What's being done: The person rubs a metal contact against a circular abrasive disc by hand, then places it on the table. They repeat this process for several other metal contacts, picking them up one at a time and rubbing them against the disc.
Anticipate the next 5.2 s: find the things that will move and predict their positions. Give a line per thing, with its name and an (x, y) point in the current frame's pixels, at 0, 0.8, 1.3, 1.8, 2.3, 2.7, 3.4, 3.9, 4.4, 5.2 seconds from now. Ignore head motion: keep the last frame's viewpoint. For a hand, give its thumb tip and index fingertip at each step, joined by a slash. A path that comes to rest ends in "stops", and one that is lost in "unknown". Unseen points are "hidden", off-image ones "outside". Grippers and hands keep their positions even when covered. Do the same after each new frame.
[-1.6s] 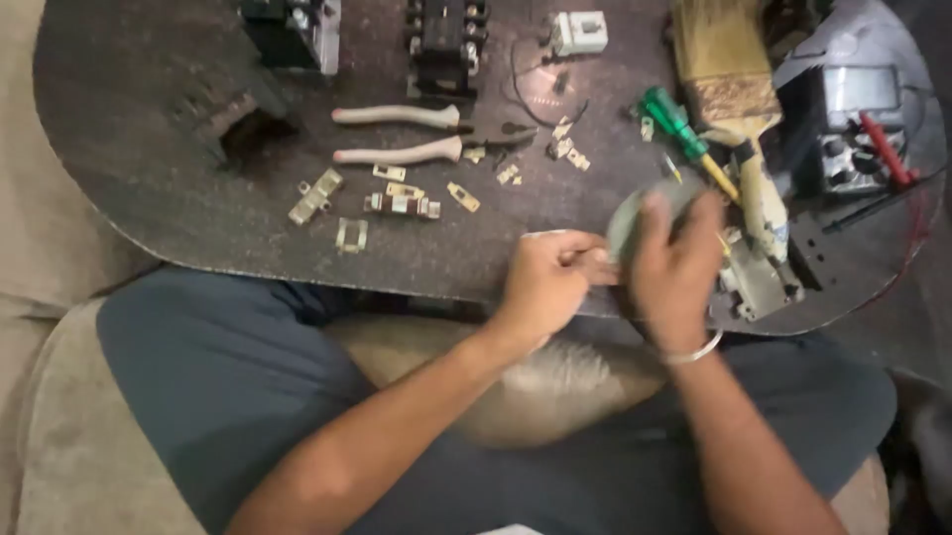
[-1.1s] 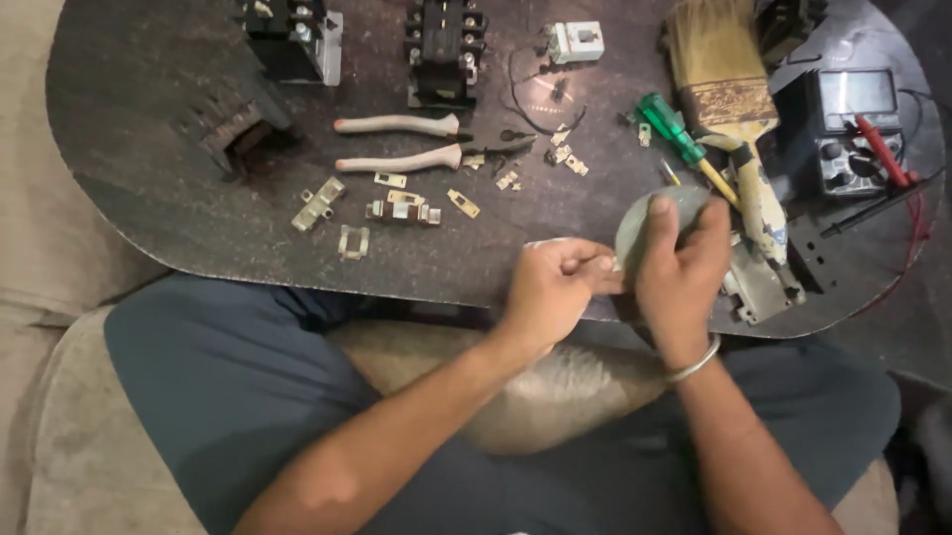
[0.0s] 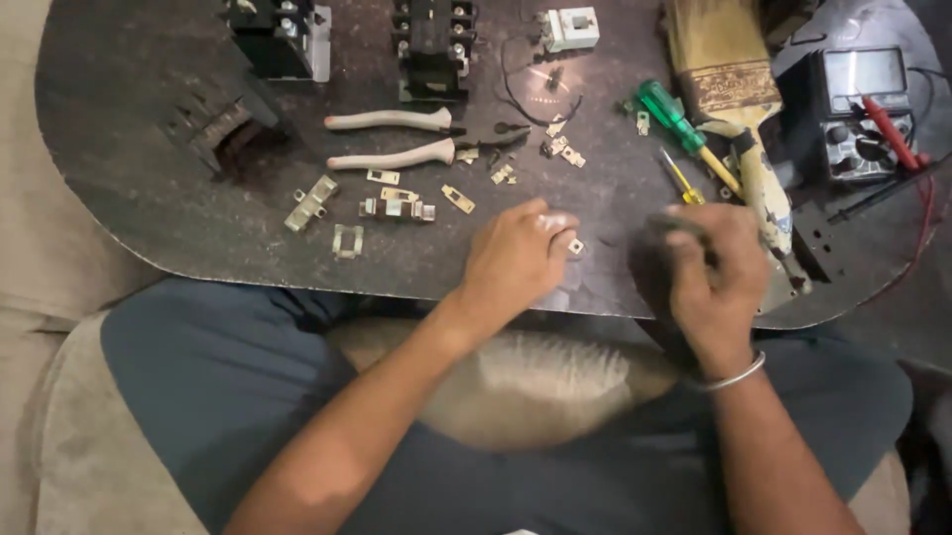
grey abrasive disc with yellow label: (684, 245) (611, 276) (602, 287) (593, 304) (590, 318) (594, 319) (613, 325) (602, 327) (745, 332) (618, 265)
small metal contact: (574, 247) (571, 258) (570, 259) (568, 274) (572, 285) (569, 283) (574, 280) (570, 286) hidden hidden
dark oval table: (476, 108) (476, 108) (476, 108) (476, 108) (476, 108) (476, 108) (476, 108) (476, 108) (476, 108) (449, 160)
left hand: (568, 233)/(576, 225) (565, 259)/(570, 249) (566, 262)/(571, 254) (563, 281)/(567, 273) (562, 289)/(569, 281) (559, 293)/(567, 283) (562, 303)/(563, 281) (560, 287)/(576, 269) (532, 273)/(536, 257) (461, 276)/(485, 250)
right hand: (677, 235)/(677, 221) (578, 305)/(598, 255) (572, 320)/(583, 264) (556, 351)/(572, 287) (549, 346)/(573, 289) (549, 344)/(579, 296) (577, 353)/(603, 308) (566, 357)/(592, 309) (753, 363)/(745, 302) (577, 279)/(622, 241)

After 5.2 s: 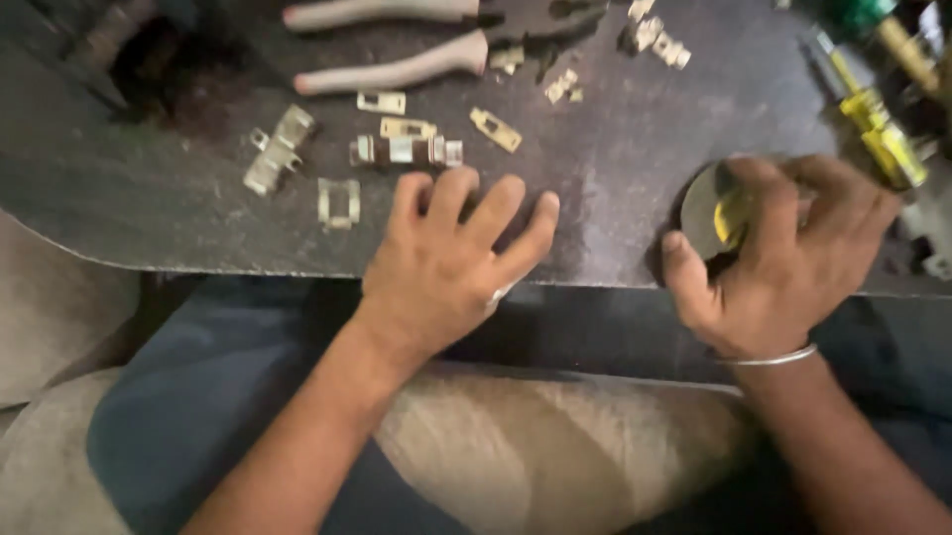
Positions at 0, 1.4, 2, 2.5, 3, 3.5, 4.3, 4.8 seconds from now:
grey abrasive disc with yellow label: (744, 217) hidden hidden hidden hidden hidden outside outside
dark oval table: (513, 12) hidden hidden hidden hidden hidden outside outside
left hand: (511, 249)/(547, 207) (504, 310)/(511, 296) (578, 295)/(561, 290) (547, 224)/(587, 266) (589, 376)/(580, 374) (646, 303)/(637, 279) (608, 4)/outside outside
right hand: (677, 243)/(746, 182) (696, 289)/(744, 246) unknown

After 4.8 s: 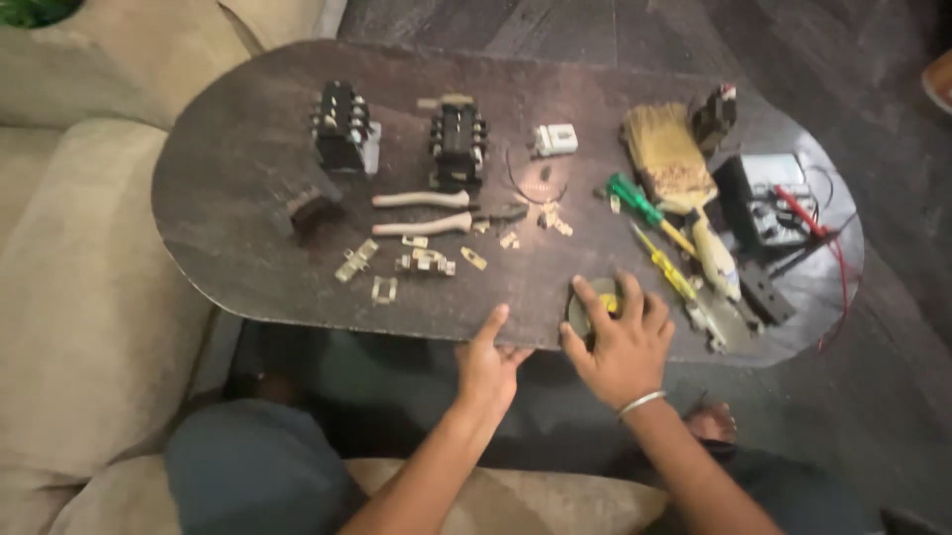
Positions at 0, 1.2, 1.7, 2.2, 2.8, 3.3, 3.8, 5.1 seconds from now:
grey abrasive disc with yellow label: (599, 308) (612, 275) (604, 267) (605, 258) (607, 245) (597, 251) (590, 267) (592, 256)
small metal contact: (562, 227) (562, 227) (562, 227) (562, 263) (555, 263) (557, 255) (559, 257) (557, 263)
dark oval table: (491, 196) (520, 129) (516, 121) stops
left hand: (502, 313)/(494, 298) (532, 271)/(525, 245) (559, 263)/(559, 230) (559, 269)/(560, 248) (553, 266)/(556, 240) (553, 269)/(555, 242) stops
right hand: (564, 331)/(577, 284) (580, 301)/(591, 255) (579, 294)/(590, 248) (580, 282)/(596, 235) (584, 274)/(597, 224) (581, 281)/(587, 235) (577, 292)/(572, 247) (582, 293)/(583, 254)

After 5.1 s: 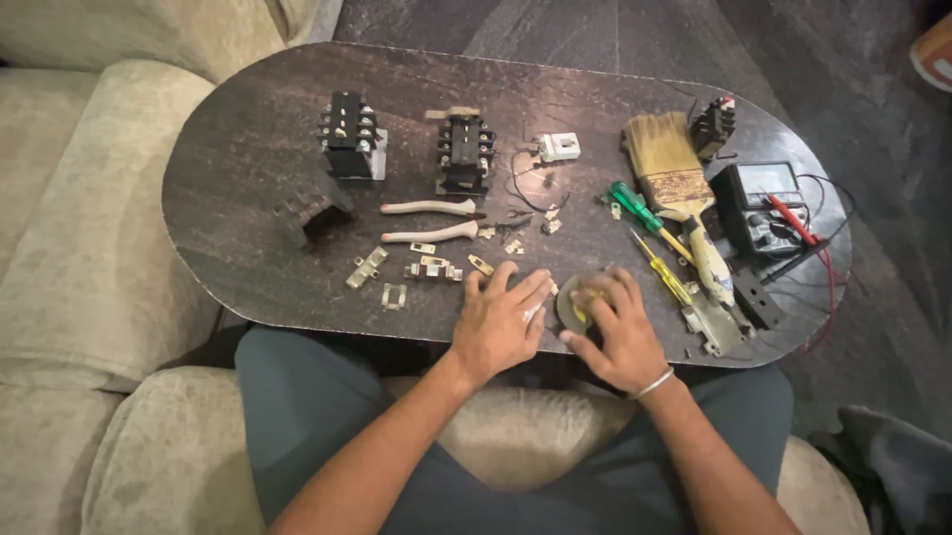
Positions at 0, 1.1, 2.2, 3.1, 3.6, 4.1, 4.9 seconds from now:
right hand: (564, 340)/(576, 299) (559, 339)/(568, 304) (557, 335)/(571, 298) (554, 334)/(567, 298) (559, 331)/(572, 294) (561, 329)/(576, 295) (553, 323)/(568, 291)

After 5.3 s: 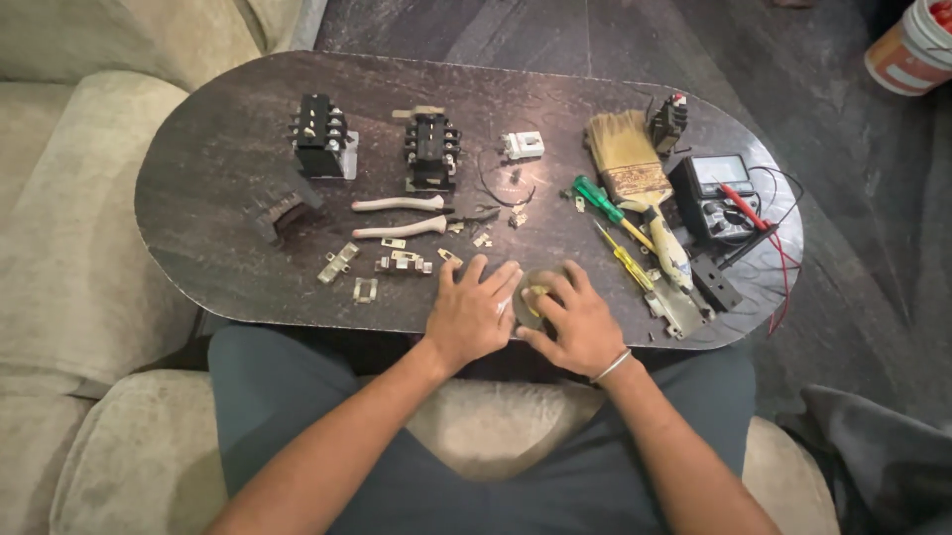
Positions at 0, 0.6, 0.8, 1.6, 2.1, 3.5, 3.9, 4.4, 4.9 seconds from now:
grey abrasive disc with yellow label: (540, 300) (551, 287) (555, 284) (547, 297) (548, 298) (556, 299) (573, 293) stops
left hand: (510, 309)/(517, 273) (512, 310)/(519, 273) (512, 309)/(519, 273) (513, 312)/(519, 277) (512, 314)/(519, 276) (513, 317)/(518, 281) (508, 313)/(518, 285) (528, 290)/(517, 280) (536, 294)/(527, 282)
right hand: (524, 325)/(531, 290) (527, 322)/(536, 287) (530, 318)/(540, 285) (530, 328)/(539, 293) (530, 329)/(537, 294) (533, 326)/(543, 294) (548, 315)/(565, 285) stops

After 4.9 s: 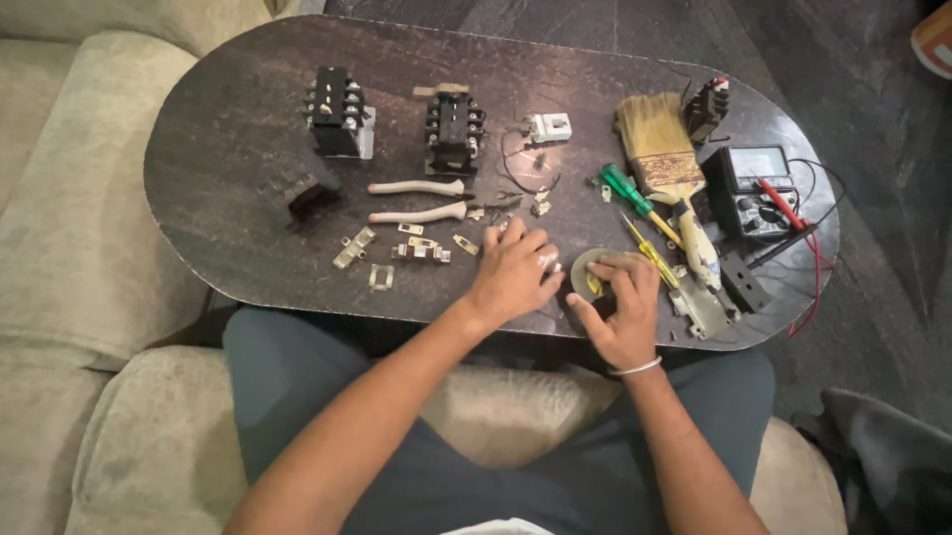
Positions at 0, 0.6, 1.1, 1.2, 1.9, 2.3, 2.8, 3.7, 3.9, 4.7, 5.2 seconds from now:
grey abrasive disc with yellow label: (599, 278) (599, 283) (602, 284) (590, 284) (593, 287) (575, 307) (577, 299) (578, 294) (571, 304) (582, 299) (582, 297)
left hand: (560, 278)/(551, 265) (563, 282)/(559, 269) (552, 285)/(551, 274) (554, 285)/(552, 275) (550, 283)/(552, 282) stops
right hand: (571, 298)/(592, 269) (570, 303)/(593, 275) (575, 309)/(599, 276) (566, 314)/(585, 277) (574, 328)/(577, 287) (562, 336)/(569, 295) (552, 337)/(562, 295) (551, 326)/(563, 291) stops

